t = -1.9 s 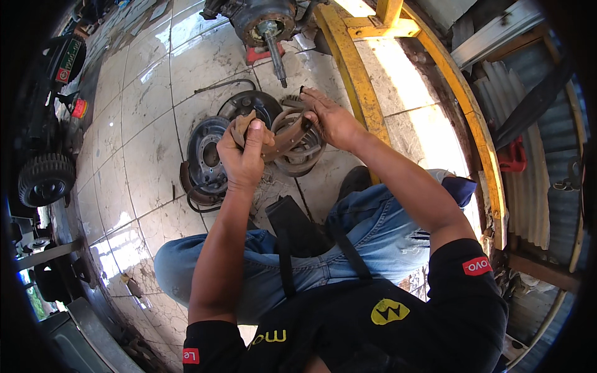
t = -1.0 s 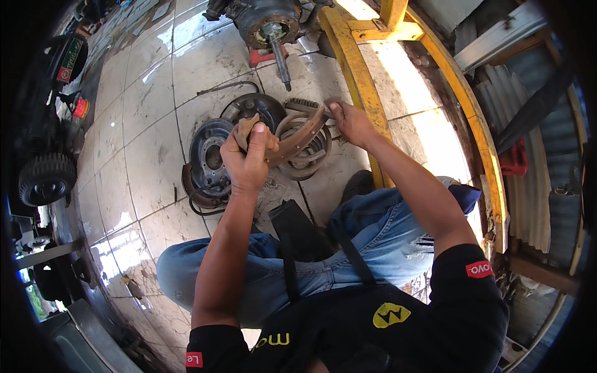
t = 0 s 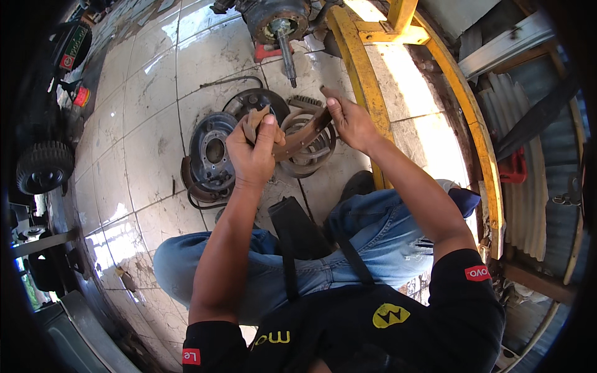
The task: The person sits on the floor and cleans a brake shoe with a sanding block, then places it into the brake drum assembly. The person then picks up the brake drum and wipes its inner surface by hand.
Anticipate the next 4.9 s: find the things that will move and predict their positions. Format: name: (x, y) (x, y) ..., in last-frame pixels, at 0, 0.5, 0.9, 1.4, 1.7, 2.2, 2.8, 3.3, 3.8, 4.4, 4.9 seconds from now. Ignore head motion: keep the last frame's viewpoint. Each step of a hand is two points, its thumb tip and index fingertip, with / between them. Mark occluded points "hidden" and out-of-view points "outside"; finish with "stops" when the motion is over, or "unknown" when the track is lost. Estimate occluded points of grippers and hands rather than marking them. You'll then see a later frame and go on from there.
left hand: (265, 115)/(273, 126) (265, 114)/(274, 126) (264, 112)/(273, 125) (281, 114)/(281, 115) (285, 114)/(284, 116) (281, 105)/(285, 118) (287, 108)/(287, 117) (286, 108)/(285, 115) (286, 108)/(285, 117) (274, 102)/(279, 113) (281, 103)/(284, 115)
right hand: (327, 102)/(324, 94) (329, 100)/(326, 92) (327, 102)/(329, 101) (334, 124)/(316, 103) (335, 126)/(319, 106) (329, 115)/(318, 98) (337, 118)/(315, 100) (339, 121)/(317, 104) (345, 124)/(322, 108) (357, 116)/(329, 84) (337, 118)/(313, 99)

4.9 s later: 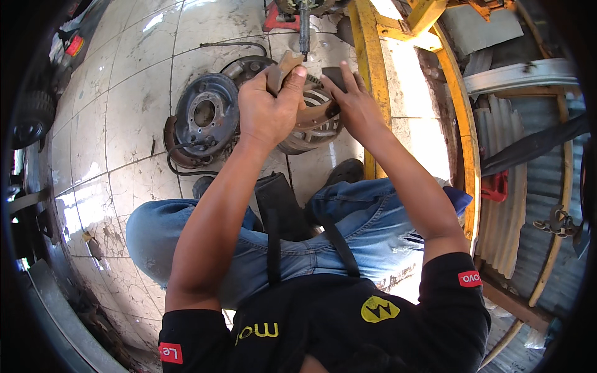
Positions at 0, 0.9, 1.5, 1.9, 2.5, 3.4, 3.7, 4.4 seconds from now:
rusty curved brake shoe: (303, 117) (296, 116) (307, 115) (305, 115) (306, 117) (294, 113) (289, 112) (303, 117)
left hand: (303, 71)/(300, 84) (292, 61)/(293, 79) (305, 68)/(302, 81) (303, 64)/(302, 80) (302, 69)/(300, 82) (289, 64)/(288, 79) (282, 63)/(280, 78) (304, 75)/(300, 79)

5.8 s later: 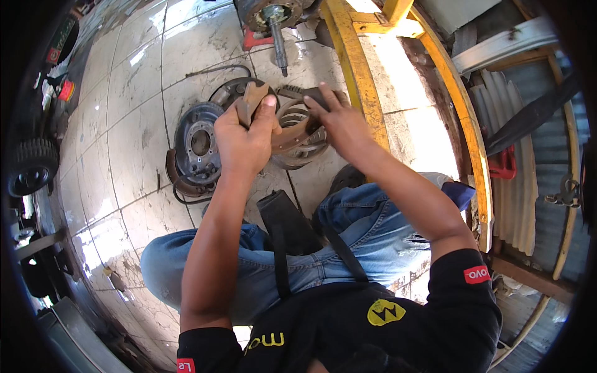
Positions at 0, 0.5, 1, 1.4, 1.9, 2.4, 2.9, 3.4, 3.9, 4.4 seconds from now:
left hand: (272, 99)/(273, 105) (266, 96)/(267, 104) (260, 97)/(262, 104) (259, 97)/(263, 110) (253, 98)/(259, 108) (265, 97)/(267, 105) (270, 100)/(268, 109) (268, 98)/(270, 107) (262, 95)/(264, 109) (270, 98)/(269, 106)
right hand: (330, 119)/(310, 99) (335, 116)/(311, 96) (327, 111)/(307, 89) (324, 119)/(306, 94) (325, 113)/(313, 89) (328, 118)/(309, 98) (329, 116)/(308, 95) (326, 123)/(307, 100) (316, 129)/(308, 106) (303, 117)/(301, 101)

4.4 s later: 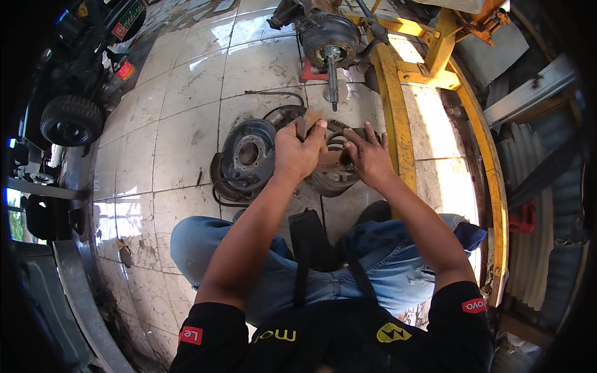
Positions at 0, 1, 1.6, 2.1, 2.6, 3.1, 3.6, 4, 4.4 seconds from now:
rusty curved brake shoe: (324, 159) (325, 161) (336, 159) (340, 158) (345, 156) (339, 157) (335, 162) (326, 163) (319, 159)
dark piece of sandpaper: (358, 136) (357, 134) (354, 132) (358, 130) (366, 113) (356, 118) (377, 110) (381, 110) (371, 108)
left hand: (324, 122)/(321, 129) (325, 125)/(322, 131) (338, 134)/(328, 135) (341, 135)/(331, 134) (344, 135)/(334, 133) (339, 133)/(332, 132) (332, 131)/(327, 135) (319, 124)/(319, 137) (310, 119)/(311, 130)
right hand: (346, 146)/(347, 132) (358, 131)/(355, 131) (354, 134)/(354, 132) (359, 135)/(356, 130) (365, 122)/(364, 114) (366, 122)/(364, 115) (374, 120)/(372, 113) (380, 117)/(380, 113) (373, 119)/(372, 117)

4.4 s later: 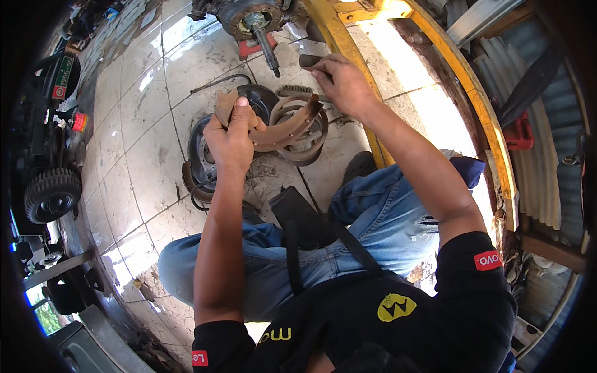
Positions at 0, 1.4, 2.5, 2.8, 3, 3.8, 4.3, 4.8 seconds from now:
dark piece of sandpaper: (311, 62) (306, 103) (275, 133) (270, 118) (265, 119) (255, 108) (270, 117) (283, 118)
left hand: (241, 100)/(248, 111) (245, 100)/(238, 102) (231, 106)/(238, 101) (222, 100)/(242, 101) (220, 101)/(240, 100) (219, 100)/(241, 95) (227, 99)/(247, 94) (233, 98)/(249, 98)
right hand: (316, 72)/(316, 70) (312, 137)/(287, 107) (273, 157)/(264, 112) (264, 140)/(266, 113) (264, 129)/(271, 113) (251, 127)/(258, 105) (265, 122)/(266, 113) (278, 122)/(280, 112)

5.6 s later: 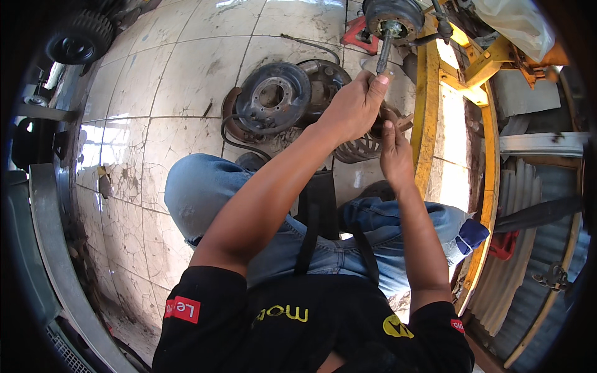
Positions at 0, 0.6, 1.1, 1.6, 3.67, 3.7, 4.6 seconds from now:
rusty curved brake shoe: (378, 119) (381, 123) (366, 116) (368, 119) (322, 112) stops
dark piece of sandpaper: (386, 114) (389, 125) (395, 105) (382, 110) (415, 127) stops
left hand: (387, 75)/(374, 85) (394, 96)/(373, 89) (368, 80)/(355, 83) (369, 79)/(354, 81) (295, 135)/(291, 142) (293, 135)/(285, 137) (294, 117)/(272, 97)
right hand: (390, 123)/(387, 114) (384, 133)/(388, 117) (386, 129)/(387, 111) (380, 132)/(381, 111) (423, 136)/(418, 136) (423, 137)/(417, 136) (425, 132)/(418, 128)

